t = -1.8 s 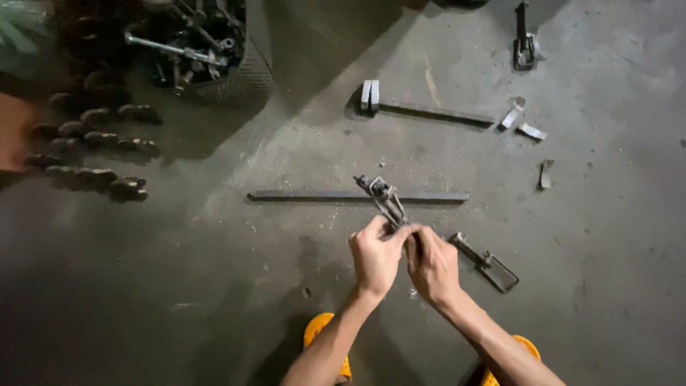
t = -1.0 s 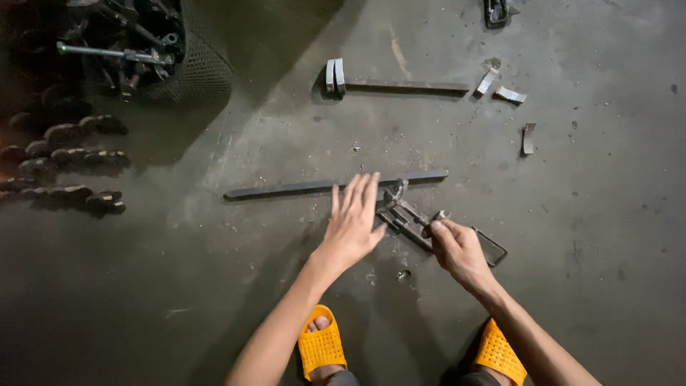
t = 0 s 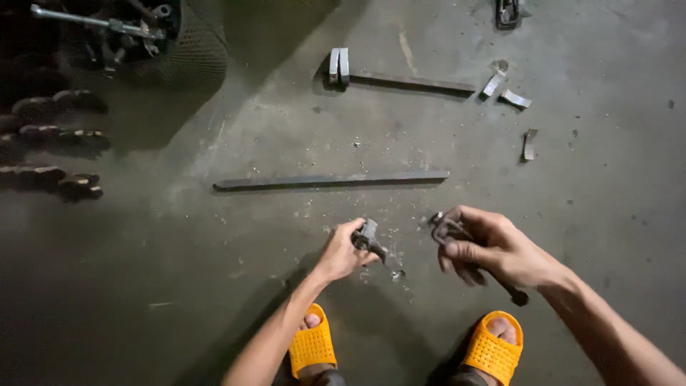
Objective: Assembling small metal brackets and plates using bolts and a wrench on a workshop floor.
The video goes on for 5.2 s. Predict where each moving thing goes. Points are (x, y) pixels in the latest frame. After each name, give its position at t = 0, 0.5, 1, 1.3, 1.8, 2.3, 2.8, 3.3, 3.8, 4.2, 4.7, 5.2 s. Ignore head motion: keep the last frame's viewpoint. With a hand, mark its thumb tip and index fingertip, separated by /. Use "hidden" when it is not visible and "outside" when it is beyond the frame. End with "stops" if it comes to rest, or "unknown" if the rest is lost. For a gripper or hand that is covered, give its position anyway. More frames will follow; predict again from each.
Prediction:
long square metal bar: (330, 181) (330, 181) (330, 181) (330, 181) (330, 181) (330, 181) (330, 181) (330, 181) (312, 180) (289, 176) (246, 207) (276, 217)
narrow loop bracket with bolt: (477, 261) (415, 318) (441, 321) (437, 248) (390, 233) (348, 219) (348, 219) (348, 219) (348, 219) (348, 219) (346, 191) hidden
small metal clamp jaw: (368, 237) (393, 282) (412, 287) (413, 247) hidden hidden hidden hidden hidden hidden hidden hidden
wide loop bracket with bolt: (463, 234) (463, 234) (463, 234) (463, 234) (463, 234) (463, 234) (463, 234) (463, 234) (463, 234) (453, 213) (351, 188) (407, 143)
left hand: (376, 248)/(371, 238) (391, 302)/(395, 282) (413, 304)/(404, 284) (407, 251)/(412, 223) outside outside (325, 150)/(371, 145) (290, 150)/(314, 138) (270, 185)/(269, 169) (253, 198)/(237, 167) (226, 231)/(205, 231) (256, 270)/(246, 276)
right hand: (446, 251)/(435, 238) (425, 338)/(416, 324) (450, 330)/(440, 325) (431, 252)/(422, 244) (359, 218)/(344, 194) (376, 201)/(377, 192) (368, 217)/(370, 185) (341, 248)/(334, 230) (462, 233)/(475, 216) (449, 231)/(456, 215) (370, 198)/(364, 187) (433, 147)/(427, 151)

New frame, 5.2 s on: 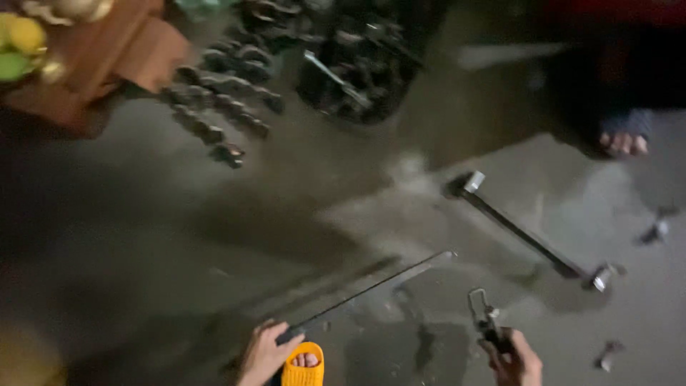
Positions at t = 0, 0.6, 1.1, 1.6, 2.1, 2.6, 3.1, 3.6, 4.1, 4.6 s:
long square metal bar: (343, 302) (272, 269) (387, 222) (398, 228) (398, 228) (398, 228) (398, 228) (398, 228) (398, 228) hidden
wide loop bracket with bolt: (488, 325) (376, 215) (465, 257) (453, 257) (453, 257) (453, 257) (453, 257) (453, 257) (453, 257) hidden
black mesh basket of bolts: (364, 59) (364, 59) (364, 59) (364, 59) (364, 59) (364, 59) (364, 59) (364, 59) (408, 116) (435, 87)
left hand: (303, 337)/(290, 332) (250, 314)/(242, 314) (351, 244)/(348, 231) (243, 190)/(242, 180) (239, 146)/(237, 142) (198, 128)/(190, 127) (140, 151)/(145, 144) (249, 121)/(261, 105) (313, 158)/(317, 141) (361, 112)/(373, 87)
right hand: (504, 335)/(496, 333) (403, 241)/(410, 233) (473, 274)/(470, 272) (477, 243)/(476, 237) (345, 180)/(341, 167) (338, 133)/(345, 124) (290, 5)/outside (390, 59)/(404, 43) (421, 196)/(434, 196) (415, 158)/(426, 155)

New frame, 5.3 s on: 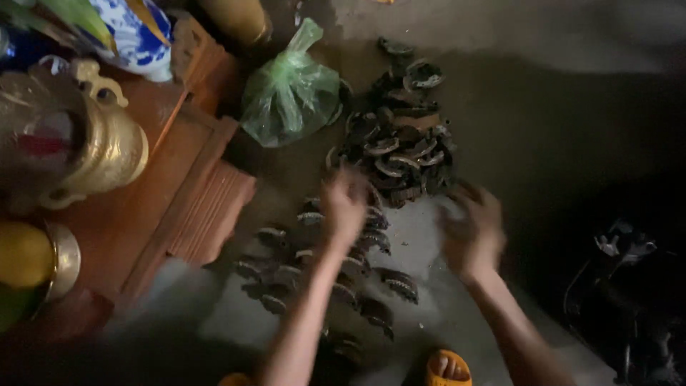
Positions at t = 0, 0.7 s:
left hand: (365, 183)/(361, 175) (378, 168)/(367, 142)
right hand: (443, 216)/(452, 191) (392, 172)/(385, 142)

